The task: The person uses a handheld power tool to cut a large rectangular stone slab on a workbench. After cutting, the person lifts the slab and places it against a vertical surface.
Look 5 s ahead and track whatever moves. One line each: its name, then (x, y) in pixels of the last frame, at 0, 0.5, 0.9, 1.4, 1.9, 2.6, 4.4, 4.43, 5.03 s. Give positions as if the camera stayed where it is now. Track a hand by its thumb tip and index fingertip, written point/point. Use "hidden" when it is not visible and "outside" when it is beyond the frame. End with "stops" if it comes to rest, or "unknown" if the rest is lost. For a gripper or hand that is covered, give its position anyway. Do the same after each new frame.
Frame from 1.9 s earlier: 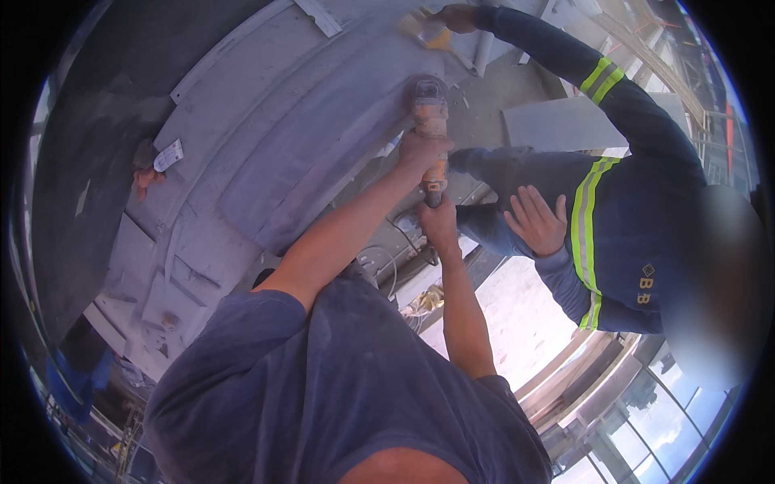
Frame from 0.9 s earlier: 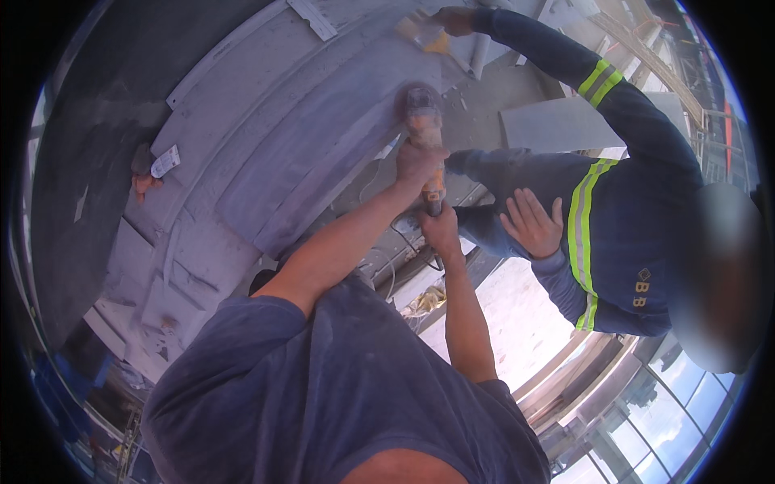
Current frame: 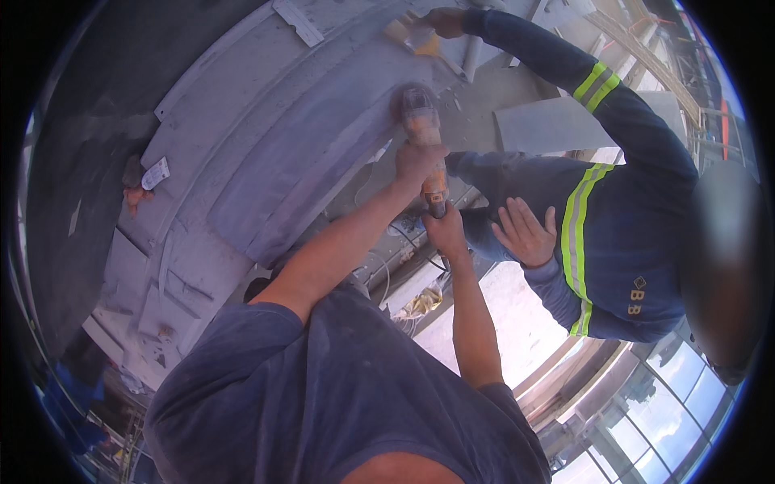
orange angle grinder: (425, 144) (439, 137) (444, 136) (443, 133) (392, 205) (358, 216) (353, 216) (354, 210) (356, 221)
left hand: (444, 150)/(434, 146) (455, 140)/(449, 139) (459, 141)/(448, 144) (460, 139)/(452, 139) (410, 222)/(396, 204) (373, 245)/(364, 230) (369, 240)/(364, 229) (369, 238)/(365, 227) (374, 245)/(368, 234)
right hand: (426, 216)/(432, 210) (431, 203)/(436, 200) (433, 203)/(436, 203) (430, 202)/(434, 200) (378, 274)/(384, 269) (344, 282)/(350, 273) (336, 277)/(342, 268) (337, 274)/(343, 265) (345, 286)/(351, 276)

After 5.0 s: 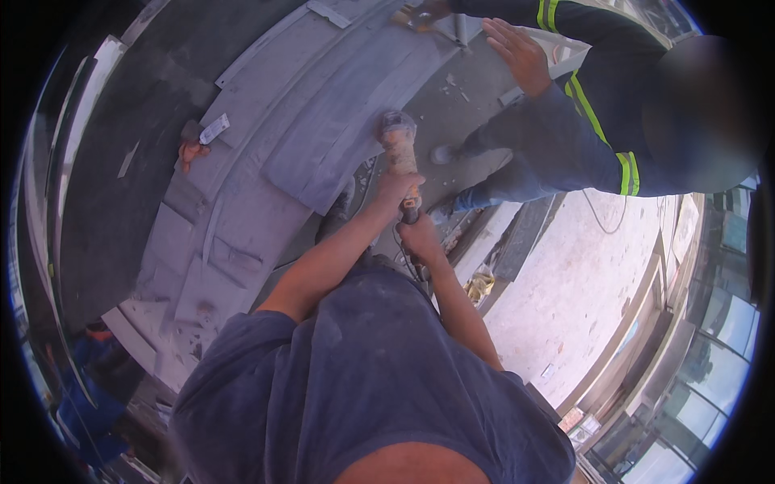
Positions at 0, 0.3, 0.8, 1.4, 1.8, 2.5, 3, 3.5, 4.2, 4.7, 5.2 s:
orange angle grinder: (402, 159) (402, 156) (403, 153) (406, 150) (407, 147) (408, 145) (406, 142) (409, 139) (411, 134) (411, 131) (414, 126)
left hand: (422, 178)/(414, 173) (421, 175)/(412, 170) (424, 173)/(415, 168) (424, 168)/(416, 166) (426, 167)/(418, 163) (428, 163)/(419, 159) (425, 160)/(416, 157) (428, 155)/(419, 151) (429, 152)/(419, 147) (430, 148)/(419, 144) (432, 143)/(420, 140)
right hand: (402, 223)/(405, 217) (399, 221)/(403, 216) (402, 219)/(405, 214) (403, 215)/(406, 213) (404, 213)/(407, 211) (407, 210)/(410, 207) (404, 206)/(407, 203) (407, 204)/(409, 201) (408, 198)/(411, 193) (409, 194)/(411, 190) (410, 188)/(411, 186)

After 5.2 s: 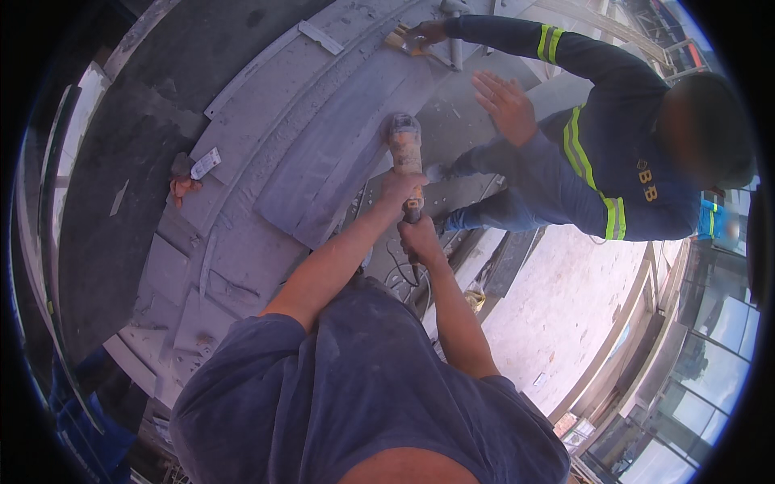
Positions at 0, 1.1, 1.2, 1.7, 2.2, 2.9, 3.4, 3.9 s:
orange angle grinder: (407, 160) (401, 182) (398, 183) (390, 178) (396, 174) (402, 167) (402, 150) (409, 173)
left hand: (425, 178)/(413, 173) (416, 196)/(408, 190) (414, 198)/(405, 193) (406, 184)/(402, 182) (411, 184)/(408, 182) (419, 182)/(410, 176) (417, 161)/(409, 157) (430, 180)/(418, 176)
right hand: (403, 224)/(404, 221) (399, 248)/(403, 242) (398, 250)/(402, 243) (390, 242)/(389, 229) (392, 241)/(392, 232) (400, 233)/(404, 228) (400, 212)/(403, 209) (421, 240)/(427, 233)

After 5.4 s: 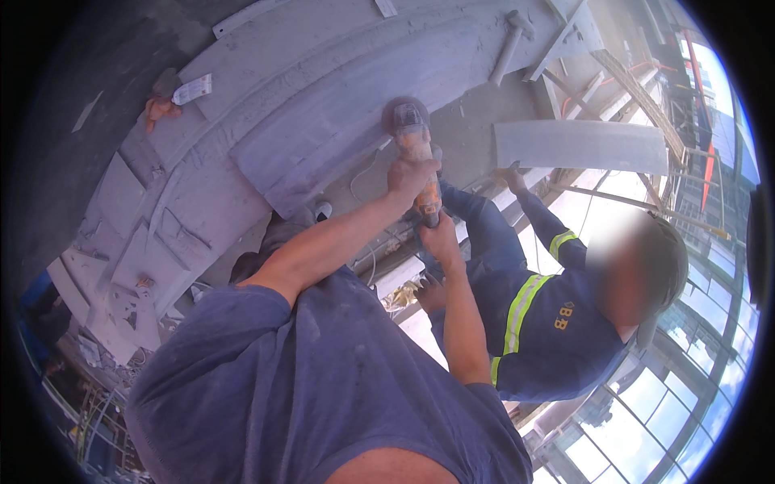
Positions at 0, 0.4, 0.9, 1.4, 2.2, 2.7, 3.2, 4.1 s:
orange angle grinder: (418, 155) (428, 142) (433, 149) (426, 150) (419, 155) (429, 143) (450, 134) (391, 201)
left hand: (436, 163)/(425, 161) (447, 148)/(435, 148) (453, 159)/(440, 159) (445, 158)/(435, 156) (438, 164)/(427, 166) (448, 152)/(435, 151) (468, 142)/(450, 145) (409, 211)/(395, 206)
right hand: (422, 224)/(424, 214) (427, 209)/(430, 202) (428, 218)/(431, 208) (431, 217)/(436, 206) (426, 224)/(430, 214) (431, 211)/(435, 200) (436, 197)/(439, 190) (372, 266)/(380, 261)

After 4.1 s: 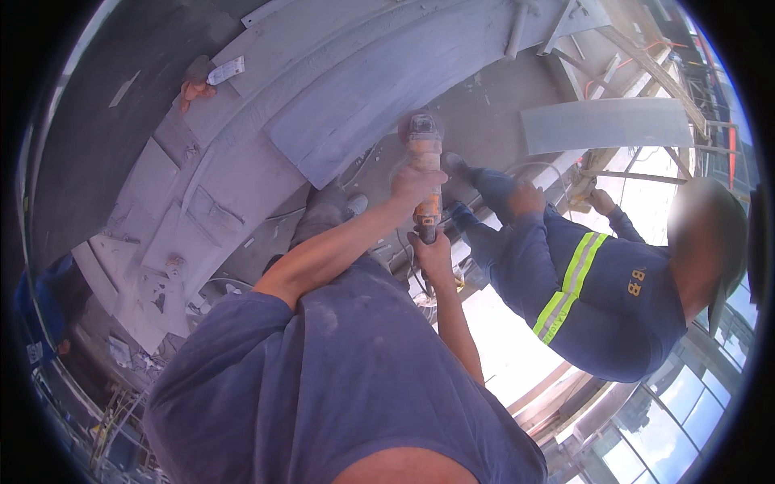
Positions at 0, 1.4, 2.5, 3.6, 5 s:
orange angle grinder: (425, 169) (387, 183) (397, 171) (411, 173) (433, 183)
long grey stone slab: (373, 86) (373, 86) (373, 86) (373, 86) (408, 54)
left hand: (443, 178)/(429, 176) (394, 217)/(388, 188) (411, 195)/(403, 185) (361, 174)/(360, 180) (363, 134)/(374, 152)
right hand: (410, 235)/(418, 232) (357, 243)/(360, 245) (372, 237)/(374, 235) (384, 234)/(389, 233) (404, 237)/(405, 238)

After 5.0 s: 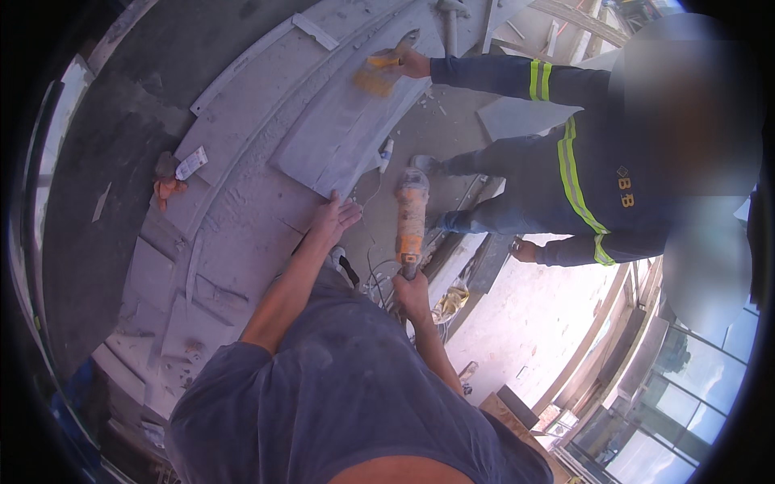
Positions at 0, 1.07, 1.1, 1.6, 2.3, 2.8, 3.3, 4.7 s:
orange angle grinder: (412, 219) (419, 227) (419, 228) (420, 226) (386, 197) (376, 196) (386, 202) (393, 190)
left hand: (335, 189)/(349, 202) (356, 190)/(368, 161) (356, 189)/(368, 159) (359, 182)/(369, 153) (403, 219)/(398, 216) (395, 217)/(388, 213) (404, 222)/(393, 214) (413, 209)/(402, 197)
right hand: (398, 277)/(399, 277) (401, 283)/(403, 283) (402, 283)/(403, 283) (402, 280)/(404, 277) (377, 267)/(383, 263) (373, 268)/(379, 261) (377, 273)/(385, 264) (381, 254)/(388, 254)

